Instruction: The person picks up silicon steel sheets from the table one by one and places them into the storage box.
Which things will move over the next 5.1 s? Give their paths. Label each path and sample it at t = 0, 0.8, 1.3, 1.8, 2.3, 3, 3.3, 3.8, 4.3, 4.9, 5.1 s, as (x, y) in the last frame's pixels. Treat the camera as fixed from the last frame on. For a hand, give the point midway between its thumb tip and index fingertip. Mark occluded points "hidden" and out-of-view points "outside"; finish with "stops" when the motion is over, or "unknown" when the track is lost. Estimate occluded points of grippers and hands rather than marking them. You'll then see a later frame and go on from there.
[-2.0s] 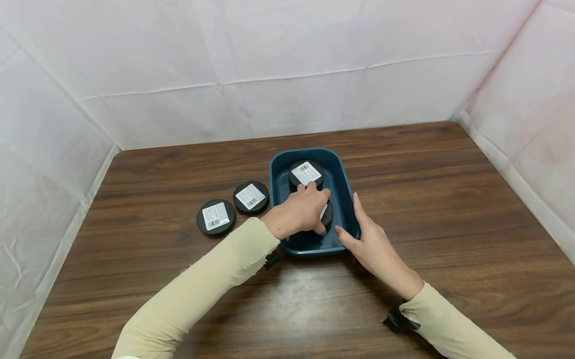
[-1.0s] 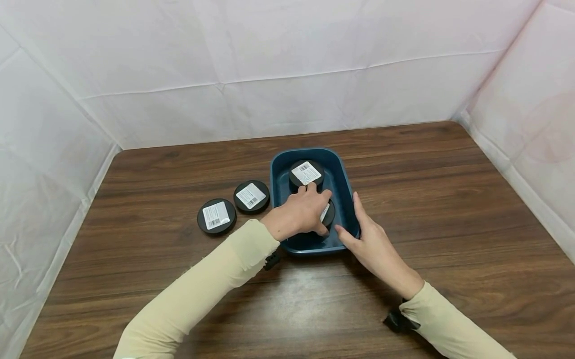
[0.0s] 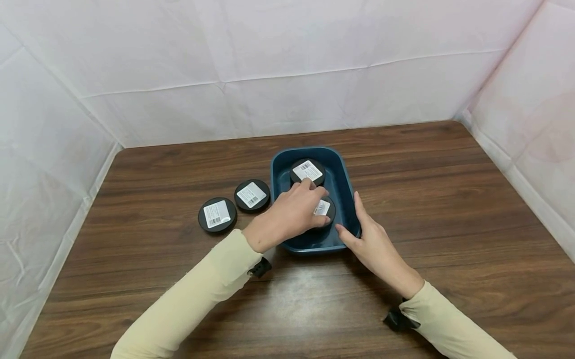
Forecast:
left hand: (329, 206) (326, 212) (317, 213) (312, 216) (299, 220) (286, 225) (279, 225) (266, 223) (253, 221) (238, 215) (234, 215)

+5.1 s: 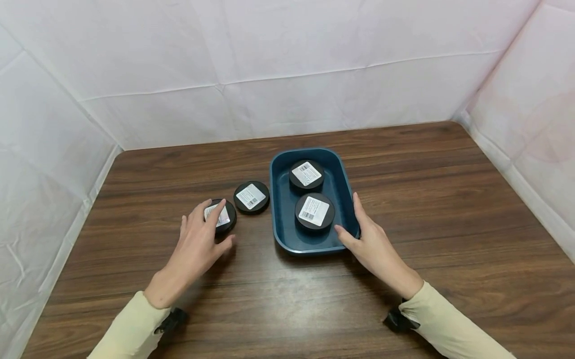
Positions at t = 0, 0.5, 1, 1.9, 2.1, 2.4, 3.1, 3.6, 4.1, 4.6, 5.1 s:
black round disc with white label: (217, 216) (217, 216) (218, 217) (218, 216) (218, 216) (219, 217) (219, 216) (217, 217) (219, 219) (225, 220) (230, 222)

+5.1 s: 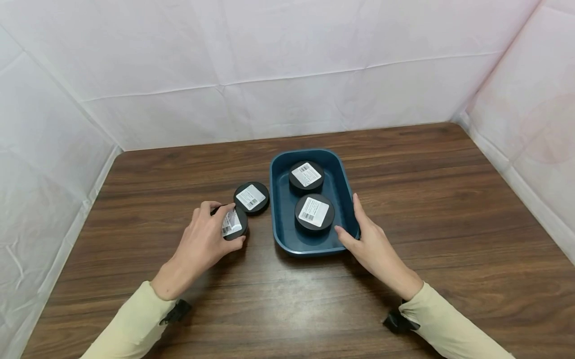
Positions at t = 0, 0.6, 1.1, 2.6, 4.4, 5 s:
black round disc with white label: (230, 222) (237, 221) (240, 224) (254, 226) (262, 217) (273, 215)
left hand: (242, 219) (250, 218) (253, 220) (267, 223) (275, 215) (286, 213)

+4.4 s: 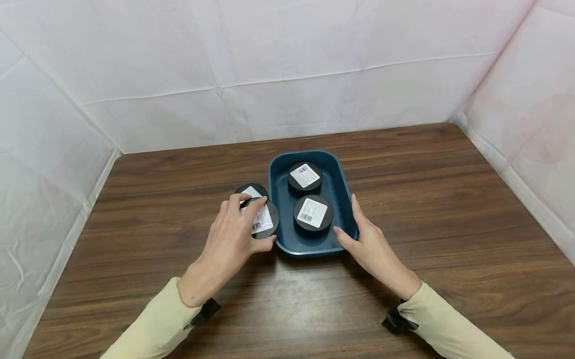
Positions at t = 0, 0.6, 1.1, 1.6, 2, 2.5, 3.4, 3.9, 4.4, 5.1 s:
black round disc with white label: (261, 218) (271, 216) (275, 216) (281, 211) (287, 210) (294, 210) (304, 210) (308, 211) (311, 211) (314, 210)
left hand: (274, 216) (285, 214) (289, 215) (293, 210) (298, 209) (306, 208) (316, 210) (320, 212) (323, 213) (326, 212)

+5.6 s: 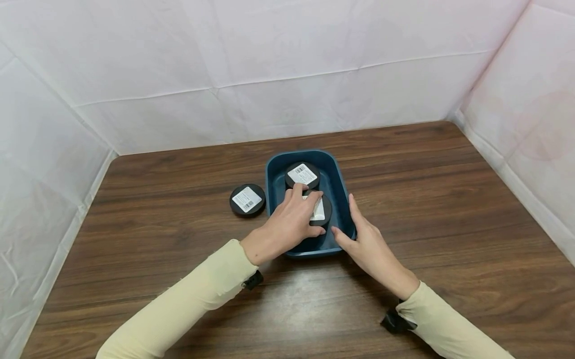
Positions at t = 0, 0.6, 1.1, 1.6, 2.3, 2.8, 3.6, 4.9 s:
left hand: (325, 210) (325, 209) (321, 209) (319, 209) (312, 209) (308, 207) (302, 211) (275, 207)

